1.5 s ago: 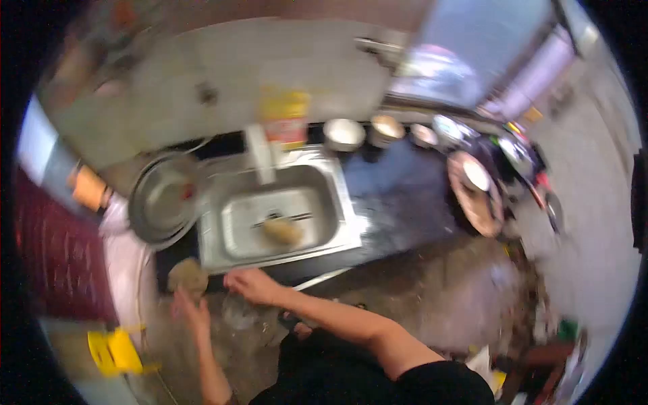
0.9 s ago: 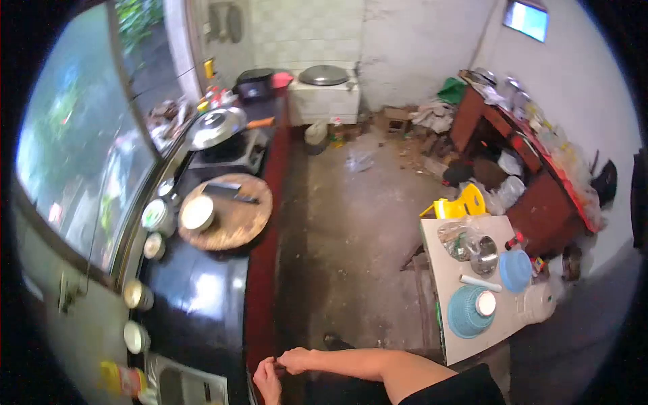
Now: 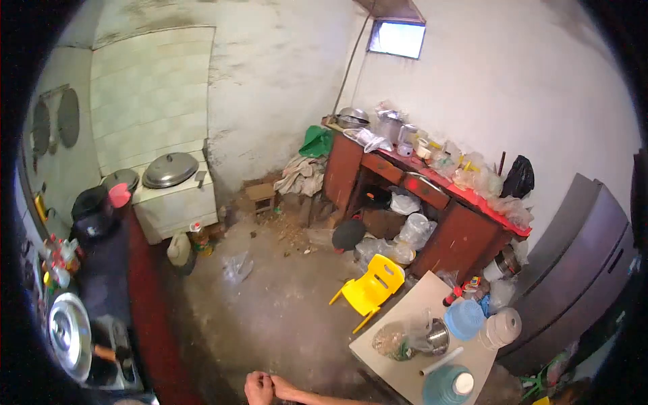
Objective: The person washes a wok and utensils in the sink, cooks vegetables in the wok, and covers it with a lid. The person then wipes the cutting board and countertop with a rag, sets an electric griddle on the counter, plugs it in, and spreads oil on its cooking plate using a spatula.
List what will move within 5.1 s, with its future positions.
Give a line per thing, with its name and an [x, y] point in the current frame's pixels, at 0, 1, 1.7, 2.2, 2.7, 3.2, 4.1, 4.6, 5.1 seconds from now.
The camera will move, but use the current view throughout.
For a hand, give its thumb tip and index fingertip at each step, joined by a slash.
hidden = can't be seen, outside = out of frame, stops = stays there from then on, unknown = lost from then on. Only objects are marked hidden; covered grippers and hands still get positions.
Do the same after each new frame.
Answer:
black electric griddle: [377, 196] [377, 196] [377, 196] [366, 198] [372, 193] [371, 186] [319, 162] [283, 160] [261, 202]
left hand: [268, 377]/[265, 376] [334, 199]/[334, 200] [357, 188]/[356, 191] [363, 193]/[359, 197] [370, 193]/[363, 199] [371, 184]/[362, 191] [319, 172]/[315, 181] [304, 180]/[296, 187] [301, 224]/[299, 237]
right hand: [260, 387]/[259, 384] [327, 212]/[327, 212] [378, 201]/[379, 205] [386, 201]/[383, 204] [384, 190]/[379, 191] [387, 195]/[382, 196] [342, 169]/[337, 174] [304, 167]/[297, 175] [277, 192]/[266, 207]

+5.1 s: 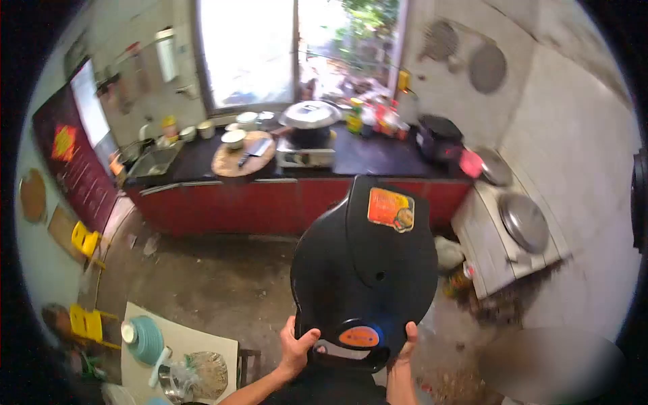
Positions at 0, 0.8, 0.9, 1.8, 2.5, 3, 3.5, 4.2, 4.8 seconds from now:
black electric griddle: [364, 268] [161, 183] [155, 176] [179, 152] [184, 149] [183, 147] [193, 157] [188, 148] [192, 155]
left hand: [318, 329]/[310, 324] [163, 236]/[165, 238] [154, 223]/[157, 226] [167, 172]/[169, 178] [173, 164]/[173, 177] [157, 200]/[158, 201] [168, 192]/[172, 195] [170, 194]/[173, 198] [172, 206]/[176, 204]
right hand: [414, 324]/[396, 305] [201, 190]/[207, 184] [189, 183]/[196, 179] [196, 160]/[206, 160] [196, 158]/[207, 160] [178, 166]/[180, 166] [179, 177]/[179, 175] [188, 93]/[191, 91] [190, 93]/[189, 86]

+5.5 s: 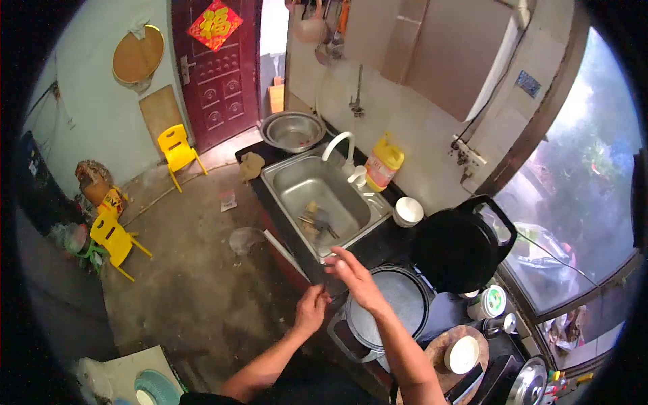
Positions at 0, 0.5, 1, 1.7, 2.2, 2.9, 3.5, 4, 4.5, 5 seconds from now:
black power plug with cord: hidden [407, 280] [421, 259] [432, 148] [446, 154] stops
left hand: [324, 295]/[323, 288] [375, 267]/[385, 263] [417, 258]/[431, 254] [431, 155]/[427, 147] [444, 160]/[441, 152] [446, 159]/[443, 153] [450, 157]/[445, 151] [311, 249]/[304, 254] [307, 339]/[309, 335] [323, 336]/[323, 328]
right hand: [340, 263]/[333, 251] [385, 295]/[377, 317] [408, 280]/[397, 296] [417, 282]/[411, 283] [417, 300]/[413, 300] [415, 299]/[412, 300] [418, 287]/[414, 288] [390, 349]/[382, 352] [361, 374]/[352, 374] [406, 353]/[403, 349]

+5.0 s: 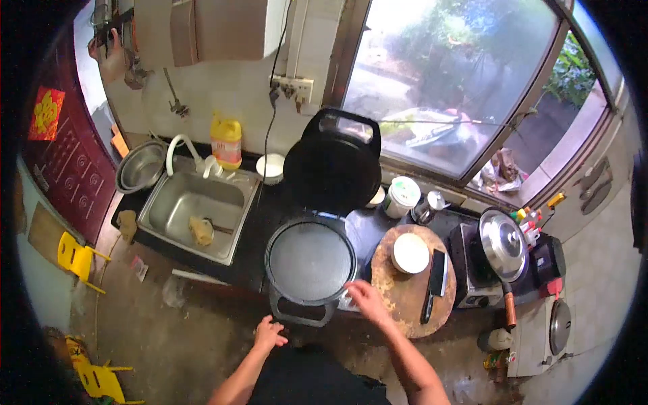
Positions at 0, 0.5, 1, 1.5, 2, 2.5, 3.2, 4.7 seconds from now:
left hand: [278, 324]/[274, 317] [245, 327]/[250, 328] [272, 325]/[273, 321] [280, 321]/[280, 317] [264, 332]/[266, 328] [277, 303]/[283, 304] [349, 290]/[350, 294] [385, 271]/[387, 257]
right hand: [350, 289]/[346, 288] [364, 130]/[382, 113] [357, 273]/[354, 259] [338, 310]/[334, 298] [365, 140]/[379, 124] [331, 212]/[336, 192] [348, 299]/[354, 289] [438, 283]/[440, 276]

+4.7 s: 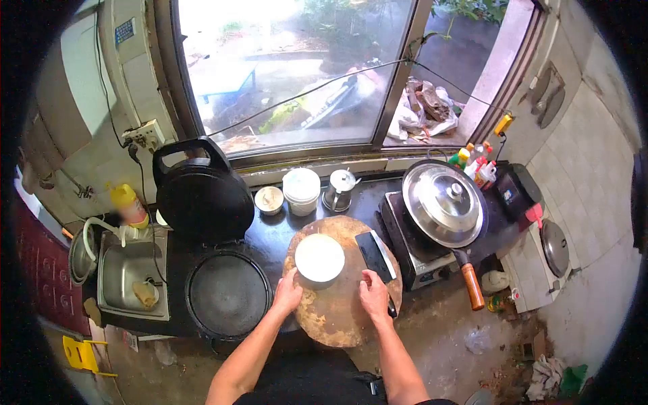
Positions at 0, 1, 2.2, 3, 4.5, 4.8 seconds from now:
small steel oil pot: [340, 189] [340, 189] [347, 181] [244, 296] [233, 279] [240, 300]
left hand: [298, 286]/[297, 268] [286, 338]/[286, 334] [237, 358]/[232, 360] [214, 363]/[215, 370] [206, 363]/[208, 370] [208, 361]/[209, 368]
right hand: [364, 282]/[365, 272] [336, 194]/[333, 200] [365, 194]/[362, 205] [278, 305]/[284, 320] [257, 283]/[267, 297] [266, 306]/[277, 321]

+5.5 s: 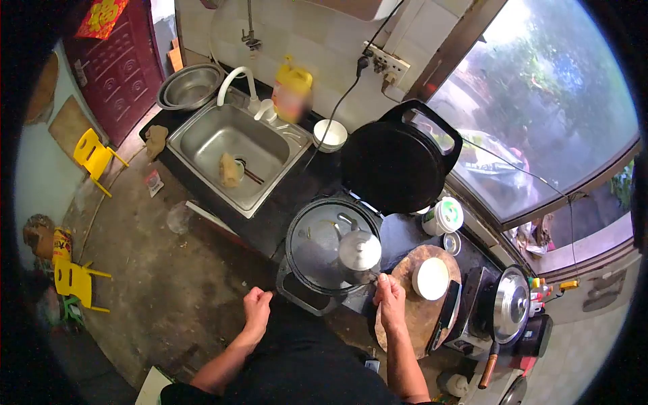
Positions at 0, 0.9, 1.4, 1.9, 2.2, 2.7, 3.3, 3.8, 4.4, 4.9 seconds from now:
small steel oil pot: [358, 256] [367, 296] [373, 304] [398, 283] [390, 271] [486, 255] [475, 243] [468, 239] [464, 239] [474, 243]
left hand: [269, 294]/[265, 301] [285, 293]/[279, 299] [283, 292]/[277, 298] [287, 292]/[282, 299] [285, 291]/[280, 296] [300, 300]/[295, 305] [286, 313]/[282, 317] [304, 323]/[300, 329] [318, 325]/[315, 332] [348, 315]/[342, 319]
right hand: [383, 276]/[381, 292] [389, 321]/[383, 334] [398, 324]/[398, 338] [415, 311]/[405, 316] [407, 301]/[397, 313] [489, 281]/[477, 290] [481, 256]/[475, 265] [477, 252]/[472, 260] [473, 254]/[474, 255] [438, 345]/[443, 340]

